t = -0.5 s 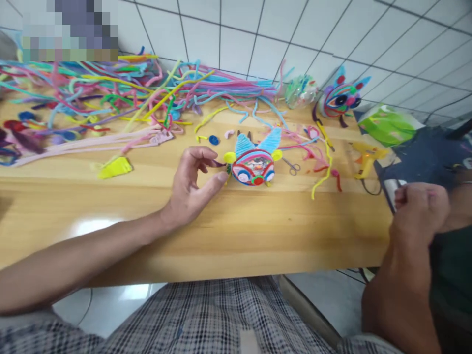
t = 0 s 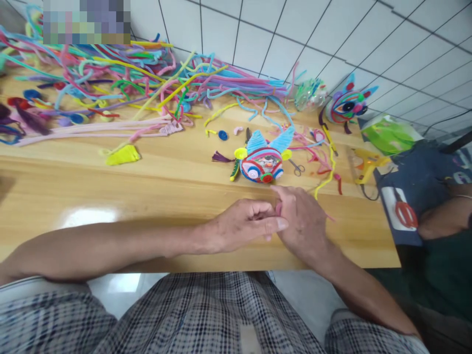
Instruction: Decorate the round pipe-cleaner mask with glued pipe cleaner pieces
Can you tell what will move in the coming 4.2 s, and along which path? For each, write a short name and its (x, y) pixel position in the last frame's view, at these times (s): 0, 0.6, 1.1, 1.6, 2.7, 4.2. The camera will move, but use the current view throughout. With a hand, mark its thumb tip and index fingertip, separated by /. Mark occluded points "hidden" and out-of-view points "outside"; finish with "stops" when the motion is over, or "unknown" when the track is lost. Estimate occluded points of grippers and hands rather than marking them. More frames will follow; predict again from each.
short pink pipe cleaner: (280, 208) (270, 209) (271, 208) (272, 162) (263, 160) (267, 159)
left hand: (309, 230)/(268, 233) (275, 213)/(262, 218) (249, 208)/(255, 213) (249, 168)/(240, 134) (254, 160)/(253, 150) (257, 157)/(249, 152)
right hand: (274, 204)/(262, 189) (274, 209)/(266, 207) (274, 206)/(270, 213) (272, 159)/(270, 164) (267, 159)/(262, 163) (283, 169)/(268, 163)

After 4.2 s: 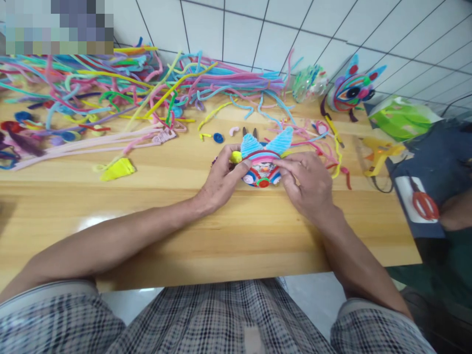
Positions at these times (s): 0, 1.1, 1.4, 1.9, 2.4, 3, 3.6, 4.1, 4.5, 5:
short pink pipe cleaner: (265, 160) (265, 162) (268, 161) (267, 162) (264, 164) (265, 164) (268, 166) (270, 170) (272, 168) (268, 171)
left hand: (255, 160)/(246, 154) (270, 162)/(254, 143) (270, 162)/(253, 146) (271, 166)/(253, 148) unknown
right hand: (284, 169)/(267, 164) (277, 171)/(266, 164) (280, 169)/(270, 166) (281, 168)/(265, 167) (279, 170)/(264, 168) (279, 172)/(264, 169) (280, 171)/(264, 171) (276, 174)/(269, 173) (280, 171)/(272, 172) (275, 179)/(271, 176)

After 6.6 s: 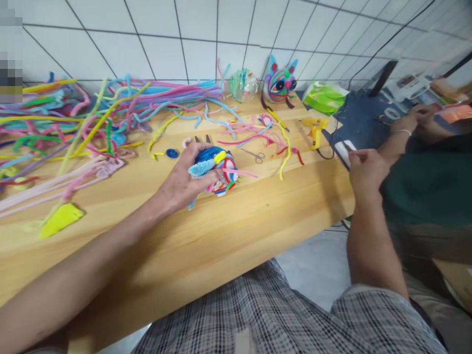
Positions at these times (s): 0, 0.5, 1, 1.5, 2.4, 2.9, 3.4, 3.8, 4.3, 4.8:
short pink pipe cleaner: (240, 173) (240, 171) (245, 162) (243, 157) (247, 157) (246, 157) (245, 155) (258, 170) stops
red-handled scissors: (353, 154) (331, 164) (298, 178) (244, 201) (236, 194) (235, 194) (238, 194) (283, 197) (312, 183) (349, 166)
left hand: (222, 172)/(215, 151) (222, 173)/(210, 149) (220, 169)/(201, 146) (219, 169)/(206, 144) (226, 174)/(203, 148) (224, 174)/(201, 150) (225, 172)/(202, 150) (218, 167)/(198, 148) (219, 171)/(198, 149) (216, 167)/(205, 147)

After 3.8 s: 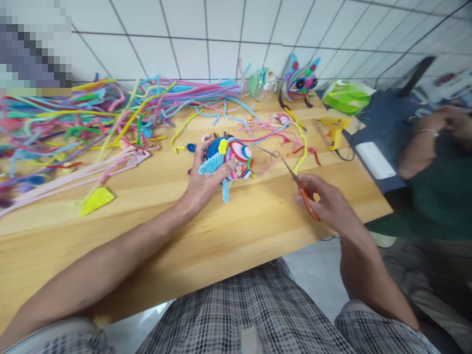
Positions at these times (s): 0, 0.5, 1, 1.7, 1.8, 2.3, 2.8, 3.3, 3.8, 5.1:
round pipe-cleaner mask with blue ears and yellow side discs: (231, 159) (233, 161) (233, 161) (233, 173) (232, 174) (231, 174) (232, 159) (234, 155) (232, 158) (232, 158)
red-handled scissors: (302, 192) (335, 178) (375, 161) stops
left hand: (237, 161)/(217, 144) (237, 165)/(217, 145) (235, 161)/(224, 142) (238, 170)/(234, 153) (238, 170)/(234, 155) (241, 167)/(235, 161) (213, 135)/(226, 146) (230, 172)/(222, 140) (222, 147)/(218, 149) (226, 151)/(224, 146)

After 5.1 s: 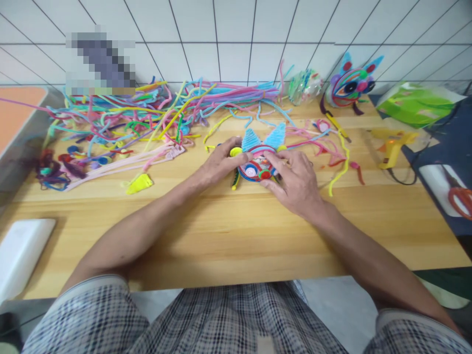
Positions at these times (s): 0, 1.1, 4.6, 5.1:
left hand: (254, 156)/(252, 150) (260, 155)/(250, 152) (253, 185)/(249, 164) unknown
right hand: (260, 180)/(259, 154) (258, 178)/(257, 153) (261, 180)/(274, 151) (259, 180)/(273, 153)

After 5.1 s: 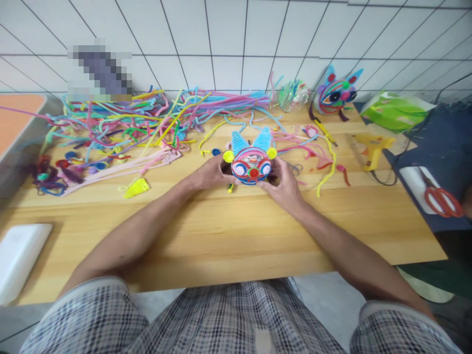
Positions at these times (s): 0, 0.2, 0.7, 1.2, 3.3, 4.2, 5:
short red pipe cleaner piece: (325, 166) (325, 166) (325, 166) (325, 166) (325, 166) (335, 156) (281, 212)
right hand: (252, 182)/(265, 157) (251, 185)/(265, 156) (254, 184)/(263, 162) (265, 179)/(271, 157) (262, 243)/(264, 236) (332, 149)/(337, 152) (288, 212)/(288, 207)

